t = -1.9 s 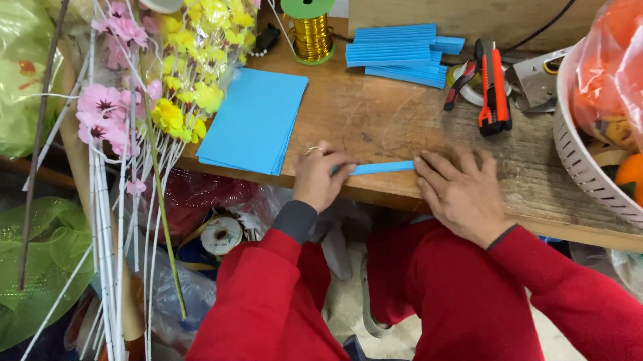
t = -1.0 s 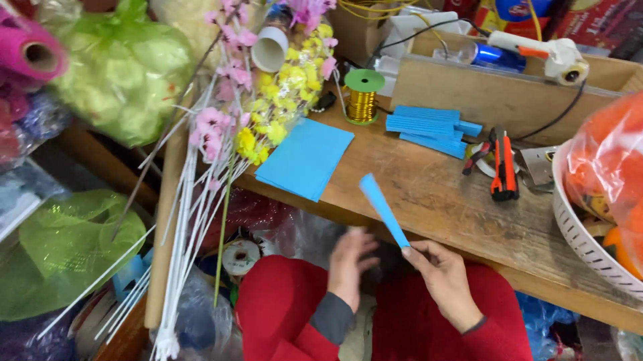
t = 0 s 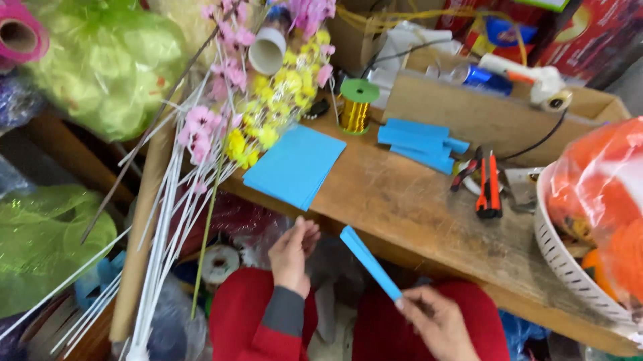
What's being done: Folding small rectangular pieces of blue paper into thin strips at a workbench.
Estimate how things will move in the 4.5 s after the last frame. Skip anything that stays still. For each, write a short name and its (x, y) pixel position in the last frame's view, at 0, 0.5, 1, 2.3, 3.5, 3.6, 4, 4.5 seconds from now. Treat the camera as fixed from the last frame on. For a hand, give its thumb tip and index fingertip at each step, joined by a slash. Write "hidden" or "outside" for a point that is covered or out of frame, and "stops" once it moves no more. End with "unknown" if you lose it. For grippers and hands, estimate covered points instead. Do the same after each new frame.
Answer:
rectangular blue paper sheet: (296, 165) (296, 165) (295, 164) (292, 167) (396, 195) (396, 192) (395, 191) (392, 187)
left hand: (302, 221)/(312, 224) (276, 220)/(291, 223) (279, 215)/(291, 218) (285, 210)/(295, 212) (391, 227)/(387, 203) (399, 236)/(397, 217) (393, 232)/(392, 223) (391, 223)/(390, 223)
right hand: (400, 302)/(399, 299) (333, 206)/(336, 191) (307, 201)/(306, 199) (321, 180)/(315, 172) (426, 239)/(423, 232) (426, 238)/(423, 231) (415, 242)/(413, 223) (406, 232)/(402, 222)

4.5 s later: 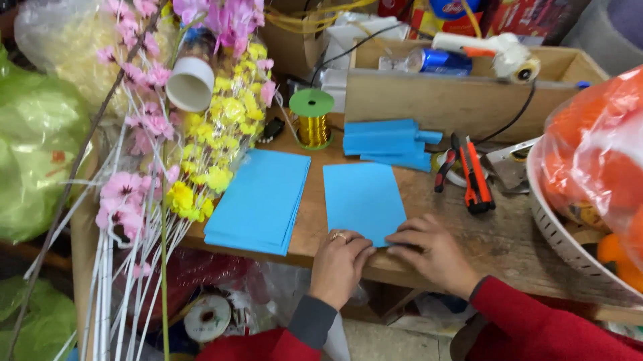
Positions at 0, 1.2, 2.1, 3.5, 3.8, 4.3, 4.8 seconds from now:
rectangular blue paper sheet: (365, 204) (367, 202) (365, 202) (368, 205) (347, 204) (387, 219) (371, 206)
left hand: (372, 245)/(371, 243) (401, 284)/(381, 240) (396, 287)/(379, 243) (372, 285)/(333, 238) (352, 279)/(316, 240) (345, 178)/(330, 139) (355, 226)/(357, 214)
right hand: (391, 250)/(384, 240) (398, 257)/(388, 237) (396, 266)/(386, 242) (421, 264)/(412, 248) (420, 264)/(412, 247) (373, 272)/(377, 248) (411, 233)/(415, 225)

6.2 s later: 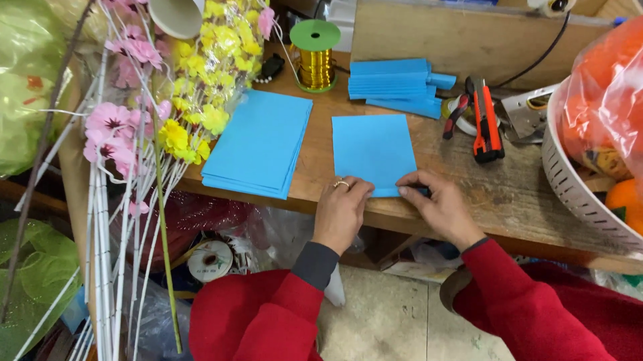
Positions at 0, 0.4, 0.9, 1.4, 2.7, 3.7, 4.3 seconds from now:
rectangular blue paper sheet: (374, 154) (375, 153) (375, 156) (375, 158) (377, 156) (373, 158) (389, 160)
left hand: (371, 191)/(373, 190) (371, 200)/(372, 192) (406, 231)/(380, 194) (402, 236)/(380, 195) (398, 234)/(379, 196) (354, 219)/(329, 214) (383, 217)/(388, 192)
right hand: (398, 191)/(397, 184) (403, 191)/(402, 186) (408, 204)/(398, 187) (419, 211)/(412, 190) (432, 215)/(422, 198) (422, 217)/(413, 202) (410, 205)/(422, 177)

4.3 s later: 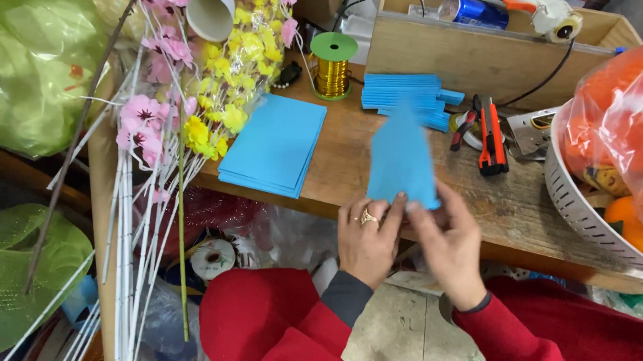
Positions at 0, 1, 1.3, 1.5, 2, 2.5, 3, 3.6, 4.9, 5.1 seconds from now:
rectangular blue paper sheet: (402, 162) (387, 165) (388, 163) (389, 162) (389, 162) (388, 161) (387, 162) (389, 162) (398, 156) (399, 155)
left hand: (394, 216)/(400, 193) (369, 201)/(373, 197) (371, 199)/(376, 190) (386, 205)/(389, 188) (386, 213)/(387, 194) (383, 217)/(386, 194) (379, 220)/(384, 193) (436, 239)/(422, 200) unknown
right hand: (420, 205)/(432, 181) (408, 205)/(404, 200) (406, 197)/(405, 191) (405, 196)/(404, 190) (406, 198)/(404, 193) (409, 207)/(399, 192) (405, 214)/(396, 198) (435, 214)/(428, 204) (407, 226)/(409, 189) (406, 204)/(397, 194)

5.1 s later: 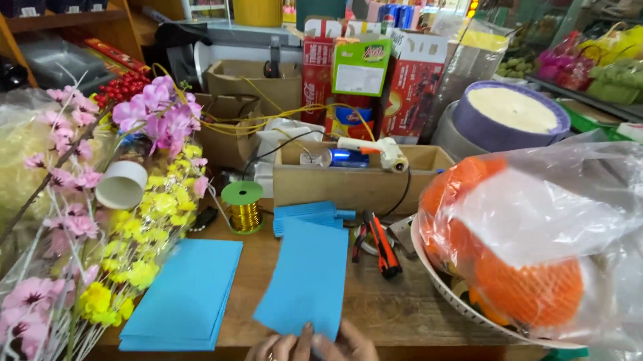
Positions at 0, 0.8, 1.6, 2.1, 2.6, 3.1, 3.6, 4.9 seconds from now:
rectangular blue paper sheet: (305, 281) (295, 296) (300, 290) (300, 290) (299, 290) (302, 291) (301, 290) (280, 295)
left hand: (307, 349)/(309, 324) (296, 340)/(305, 328) (296, 326)/(299, 323) (297, 327)/(299, 325) (295, 328)/(299, 327) (293, 334)/(296, 329) (352, 354)/(332, 320) (289, 328)/(296, 313)
right hand: (322, 328)/(315, 318) (332, 332)/(326, 323) (329, 318)/(327, 314) (329, 327)/(318, 316) (312, 345)/(305, 325) (341, 338)/(333, 324) (353, 335)/(346, 321) (326, 334)/(316, 311)

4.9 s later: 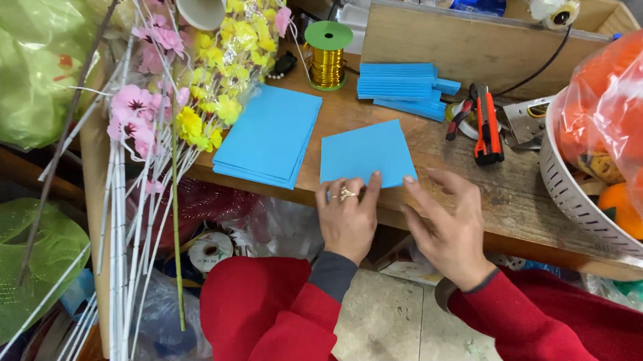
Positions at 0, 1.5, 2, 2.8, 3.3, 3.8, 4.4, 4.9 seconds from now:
rectangular blue paper sheet: (367, 155) (385, 164) (385, 163) (385, 163) (388, 163) (353, 173) (379, 165) (381, 164)
left hand: (369, 189)/(379, 176) (372, 195)/(369, 194) (370, 195)/(369, 195) (416, 216)/(403, 193) (363, 213)/(350, 184) (355, 200)/(340, 192) (372, 198)/(382, 187) (365, 193)/(376, 190)
right hand: (409, 202)/(409, 177) (411, 193)/(409, 190) (392, 209)/(385, 193) (426, 213)/(420, 196) (427, 212)/(421, 196) (401, 223)/(392, 202) (405, 205)/(400, 196) (408, 193)/(405, 188)

